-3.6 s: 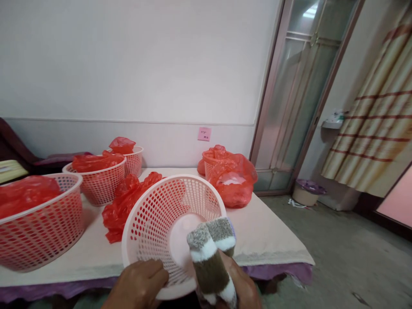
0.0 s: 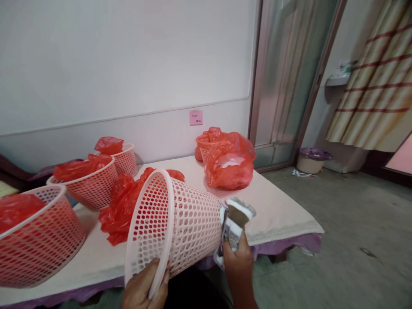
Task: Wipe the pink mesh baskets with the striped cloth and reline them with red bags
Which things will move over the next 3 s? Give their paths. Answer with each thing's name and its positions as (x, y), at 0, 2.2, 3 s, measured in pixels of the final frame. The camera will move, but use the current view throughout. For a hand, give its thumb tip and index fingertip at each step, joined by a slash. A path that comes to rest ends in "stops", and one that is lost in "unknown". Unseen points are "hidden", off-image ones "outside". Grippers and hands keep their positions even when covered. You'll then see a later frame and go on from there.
pink mesh basket: (175, 227) hidden (176, 215)
brown and white striped cloth: (234, 223) (212, 227) (175, 260)
right hand: (225, 238)/(230, 226) (206, 258)/(209, 243) (161, 288)/(159, 269)

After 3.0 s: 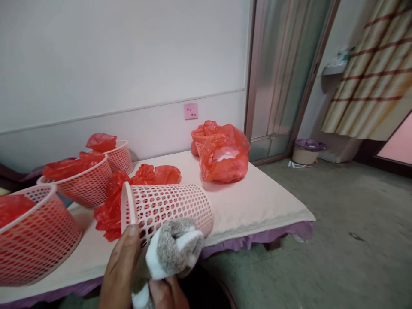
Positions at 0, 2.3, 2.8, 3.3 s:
pink mesh basket: (167, 210) (156, 234) (160, 212) hidden
brown and white striped cloth: (169, 253) (213, 219) (208, 223) (202, 227)
left hand: (135, 227)/(141, 224) (141, 246)/(147, 238) (147, 217)/(162, 212) unknown
right hand: (154, 281)/(152, 263) (208, 241)/(206, 236) unknown

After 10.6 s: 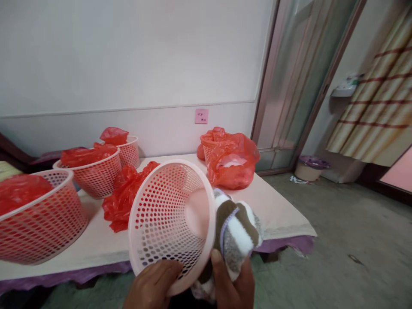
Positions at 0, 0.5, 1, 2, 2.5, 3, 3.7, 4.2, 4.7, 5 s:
pink mesh basket: (174, 223) (174, 224) (158, 225) (150, 235) (140, 242) (156, 212) (166, 232) (169, 221) stops
brown and white striped cloth: (233, 236) (227, 229) (210, 238) (234, 230) (202, 217) (172, 251) (216, 229) (225, 221) (216, 227) (208, 242)
left hand: (172, 280)/(183, 269) (157, 247)/(154, 238) (133, 235)/(130, 226) (120, 244)/(122, 236) (117, 246)/(123, 233) (141, 222)/(149, 210) (163, 295)/(175, 279) (157, 257)/(155, 248) unknown
right hand: (213, 251)/(219, 239) (217, 242)/(221, 244) (218, 234)/(218, 234) (236, 235)/(240, 222) (202, 244)/(199, 226) (154, 294)/(159, 269) (203, 247)/(211, 228) (211, 239)/(217, 224) (204, 251)/(205, 238) (191, 269)/(201, 249)

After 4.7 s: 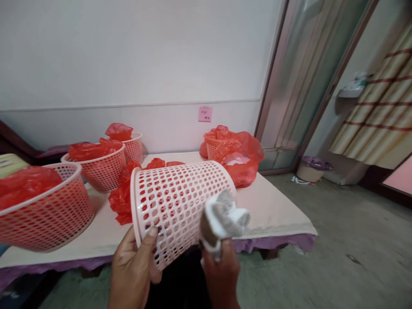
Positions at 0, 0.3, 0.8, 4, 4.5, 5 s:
pink mesh basket: (180, 215) (182, 215) (197, 196) hidden hidden (139, 210)
brown and white striped cloth: (222, 221) (214, 235) (207, 243) (238, 229) (226, 239) (212, 216)
right hand: (211, 244)/(212, 232) (198, 259)/(207, 241) (185, 275)/(192, 253) (233, 232)/(231, 218) (221, 236)/(222, 226) (219, 211)/(221, 206)

